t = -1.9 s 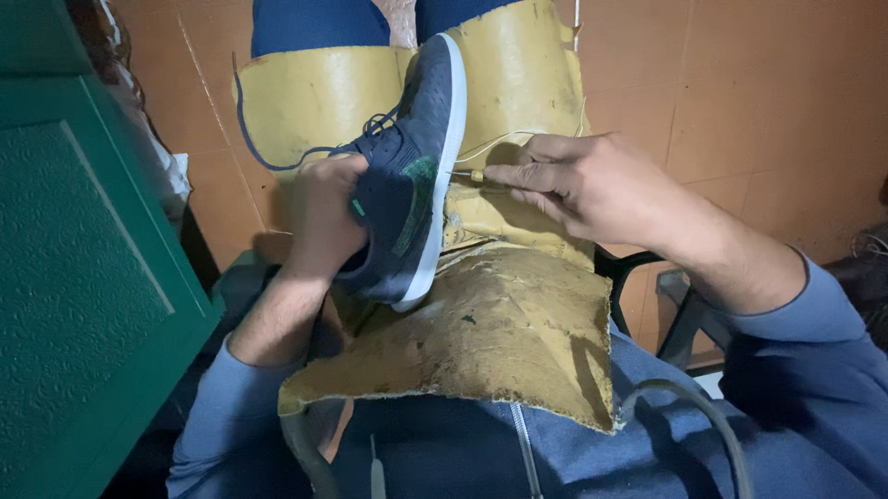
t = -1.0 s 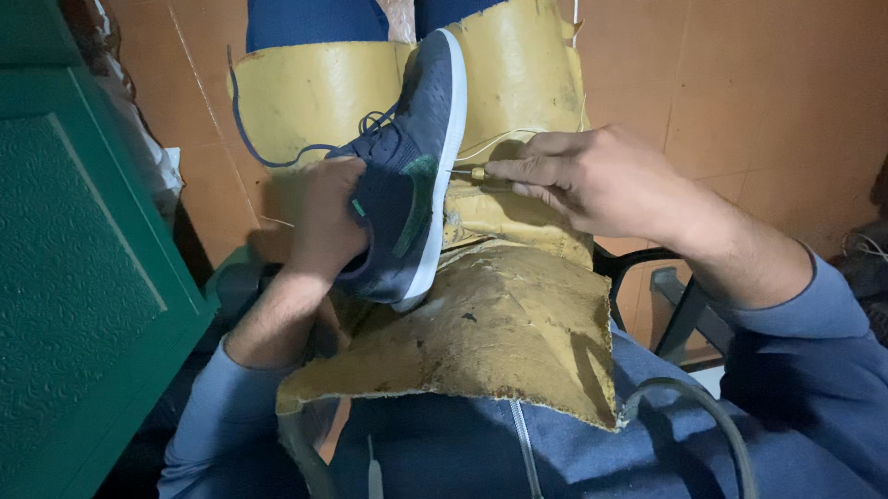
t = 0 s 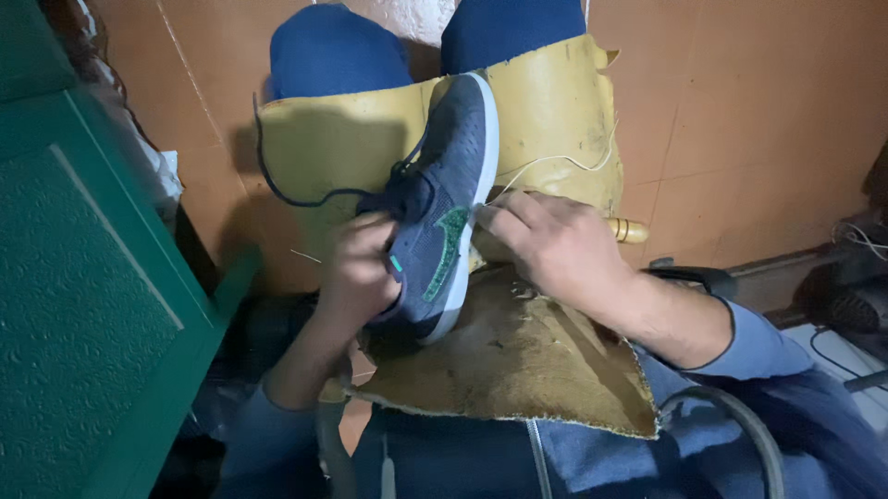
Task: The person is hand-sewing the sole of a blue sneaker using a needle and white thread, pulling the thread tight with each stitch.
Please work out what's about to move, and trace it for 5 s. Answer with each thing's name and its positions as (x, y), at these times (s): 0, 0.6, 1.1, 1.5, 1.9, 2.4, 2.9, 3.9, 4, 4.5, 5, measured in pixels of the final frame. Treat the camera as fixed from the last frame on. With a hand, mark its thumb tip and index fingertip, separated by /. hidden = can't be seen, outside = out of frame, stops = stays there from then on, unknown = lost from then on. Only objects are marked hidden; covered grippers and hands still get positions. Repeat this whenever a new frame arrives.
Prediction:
blue sneaker with white sole: (438, 215) (447, 214) (448, 216) (451, 219) (442, 221) (426, 212) (420, 218) (437, 214) (442, 218) (428, 212) (428, 210)
wooden-handled stitching awl: (613, 229) (638, 237) (658, 243) hidden hidden hidden hidden (535, 240) (554, 232) (658, 234) (567, 189)
white sewing thread: (548, 158) (555, 167) (559, 159) (560, 158) (529, 235) (532, 167) (542, 184) (507, 246) (511, 247) (506, 205) (589, 226)
left hand: (416, 246)/(401, 273) (431, 234)/(407, 252) (429, 231)/(399, 254) (434, 237)/(430, 241) (416, 238)/(402, 252) (410, 244)/(396, 259) (394, 242)/(385, 264) (387, 246)/(392, 247) (401, 238)/(394, 254) (403, 229)/(388, 248) (401, 237)/(384, 248)
right hand: (503, 228)/(490, 226) (539, 251)/(499, 228) (531, 270)/(512, 222) (555, 271)/(511, 229) (598, 273)/(556, 250) (567, 249)/(554, 196) (477, 265)/(454, 252) (545, 282)/(546, 275) (555, 281)/(547, 270) (539, 264)/(528, 248) (747, 281)/(727, 277)

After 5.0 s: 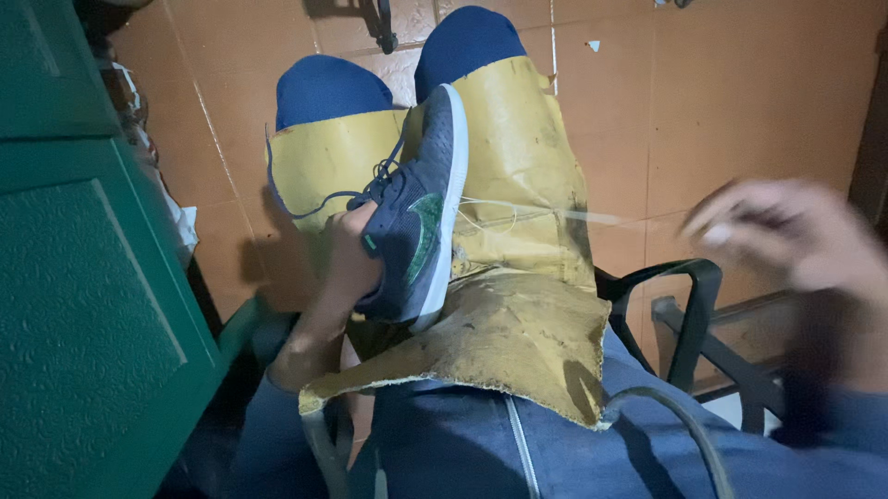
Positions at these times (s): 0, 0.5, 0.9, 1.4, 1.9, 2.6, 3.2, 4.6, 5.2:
blue sneaker with white sole: (419, 211) (405, 216) (418, 226) (416, 229) (410, 228) (418, 223) stops
wooden-handled stitching awl: (530, 158) (462, 135) (466, 134) (467, 141) (473, 140) hidden hidden hidden hidden
white sewing thread: (562, 212) (480, 214) (331, 281) (328, 287) (325, 283) (327, 235) (492, 201) (517, 230) (533, 243)
left hand: (394, 230)/(379, 241) (411, 239)/(407, 220) (274, 311)/(296, 312) (279, 312)/(296, 320) (270, 312)/(291, 314) (264, 284)/(286, 271) (254, 252)/(277, 257) (210, 211)/(240, 244) (264, 353)/(278, 355)
right hand: (707, 241)/(690, 241) (430, 148)/(428, 78) (441, 147)/(431, 80) (445, 152)/(432, 85) (451, 151)/(438, 84) (565, 232)/(558, 264) (552, 210)/(557, 231) (577, 230)/(567, 250) (623, 255)/(603, 277)

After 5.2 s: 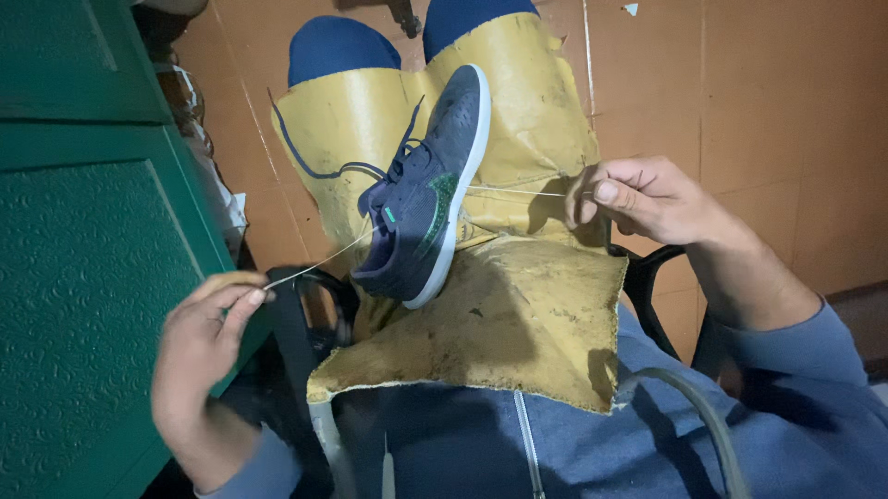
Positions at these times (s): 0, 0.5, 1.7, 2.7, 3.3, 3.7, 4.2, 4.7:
blue sneaker with white sole: (429, 194) (436, 194) (369, 125) (374, 129) (368, 133) (362, 132) (375, 163) (384, 172)
wooden-handled stitching awl: hidden hidden (514, 222) (629, 123) (607, 146) hidden hidden hidden
white sewing thread: (509, 191) (518, 201) (434, 138) hidden hidden (437, 170) (440, 131) (450, 127)
left hand: (256, 299)/(272, 305) (419, 263)/(427, 208) (401, 227)/(352, 122) (377, 235)/(375, 145) (397, 241)/(350, 151) (389, 221)/(371, 158) (387, 235)/(369, 243) (361, 245)/(342, 244)
right hand: (599, 195)/(586, 225) (587, 221)/(578, 247) (448, 170)/(443, 144) (450, 220)/(417, 187) (456, 218)/(422, 184) (446, 202)/(441, 185) (432, 140)/(427, 137) (418, 151)/(421, 145)

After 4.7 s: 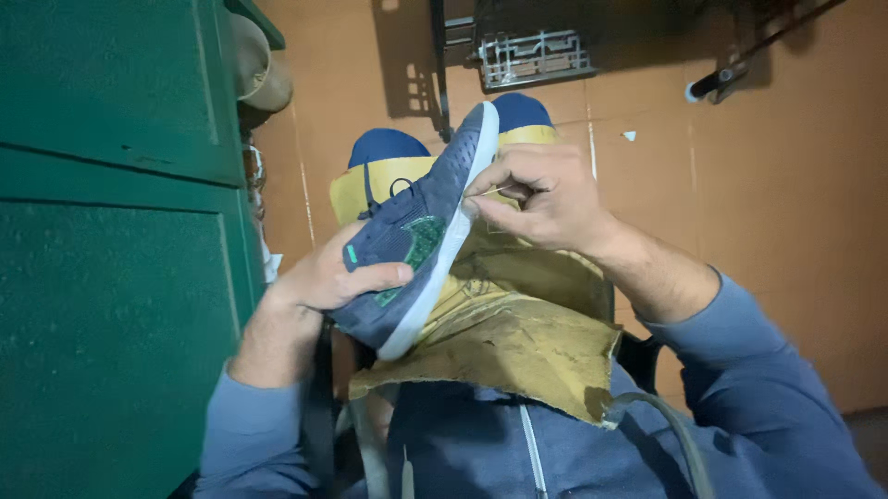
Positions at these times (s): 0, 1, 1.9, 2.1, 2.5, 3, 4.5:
blue sneaker with white sole: (420, 236) (407, 221) (421, 212) (423, 204) (431, 208) (442, 235) (456, 237)
wooden-handled stitching awl: hidden (544, 176) hidden hidden hidden (595, 304) (537, 250)
white sewing thread: (488, 194) (498, 213) (498, 210) (513, 211) (546, 206) (546, 194) (546, 194)
left hand: (408, 278)/(393, 276) (403, 206)/(377, 212) (417, 217)/(383, 224) (423, 229)/(387, 237) (432, 235)/(424, 231) (448, 266)/(437, 260) (464, 263)/(452, 272)
right hand: (467, 204)/(470, 200) (482, 191)/(486, 182) (489, 184)/(493, 173) (514, 188)/(516, 179) (633, 225)/(623, 220) (571, 302)/(555, 286) (552, 274)/(531, 255)

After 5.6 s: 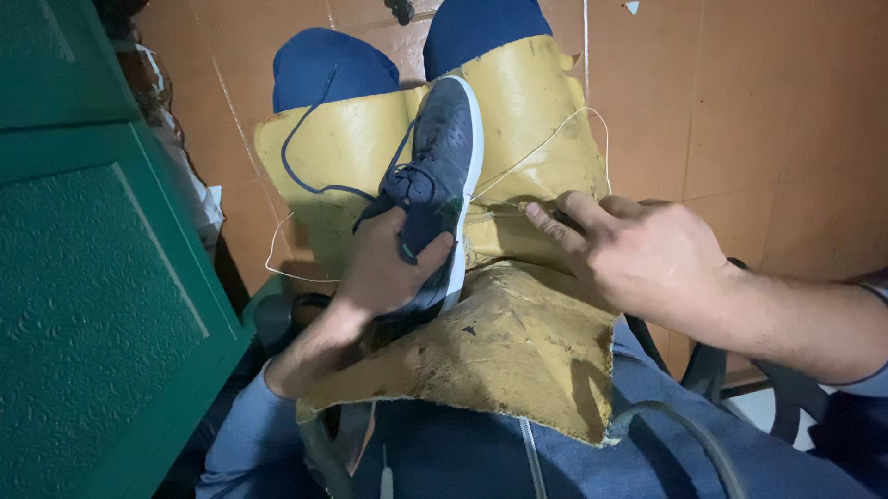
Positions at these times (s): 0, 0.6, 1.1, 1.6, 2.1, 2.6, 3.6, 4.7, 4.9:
wooden-handled stitching awl: (555, 215) (549, 211) (549, 211) (548, 202) (540, 203) (538, 205) (522, 202) (512, 203) (507, 202)
left hand: (449, 240)/(422, 249) (446, 241)/(422, 251) (447, 242)/(406, 258) (449, 247)/(433, 254) (446, 248)/(427, 256) (450, 248)/(427, 259) (456, 242)/(440, 258) (443, 249)/(421, 263) (438, 250)/(424, 258)
right hand: (582, 242)/(531, 209) (595, 235)/(531, 211) (590, 234)/(557, 224) (594, 234)/(592, 223) (587, 221)/(523, 204) (571, 233)/(546, 218) (552, 237)/(538, 221) (550, 238)/(529, 227) (543, 237)/(526, 226)

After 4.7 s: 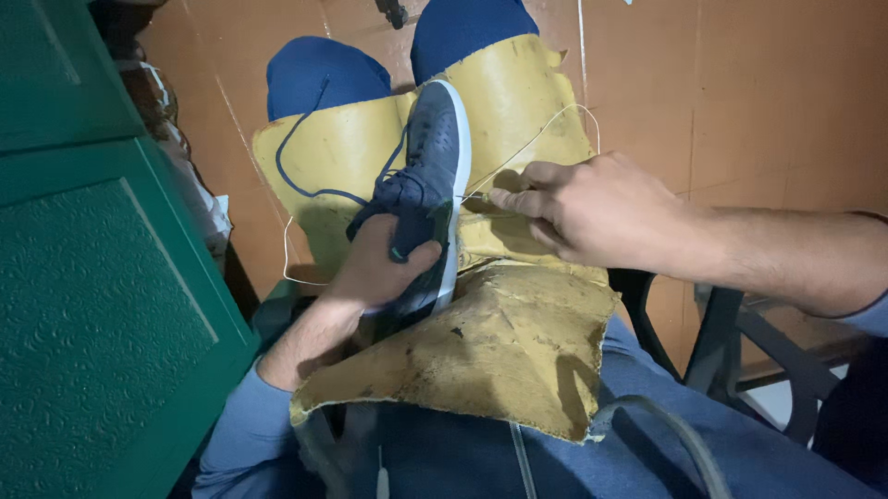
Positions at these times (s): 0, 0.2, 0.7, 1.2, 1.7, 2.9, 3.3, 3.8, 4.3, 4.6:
blue sneaker with white sole: (422, 201) (423, 203) (422, 225) (423, 244) (412, 240) (414, 234) stops
wooden-handled stitching awl: (501, 198) (497, 198) (514, 226) (517, 245) (504, 230) (506, 210) stops
white sewing thread: (534, 137) (534, 137) (534, 137) (386, 213) (511, 143) (500, 140) stops
left hand: (435, 246)/(416, 261) (431, 247)/(419, 257) (394, 257)/(410, 240) (349, 267)/(346, 261) (406, 269)/(415, 260) (396, 224)/(398, 231) (403, 227)/(405, 233) stops
right hand: (539, 231)/(519, 221) (533, 231)/(516, 221) (540, 247)/(511, 231) (551, 270)/(522, 254) (527, 258)/(498, 239) (521, 225)/(493, 218) (522, 226)/(496, 221) (516, 221)/(494, 221) (525, 220)/(497, 219) (526, 228)/(499, 221)

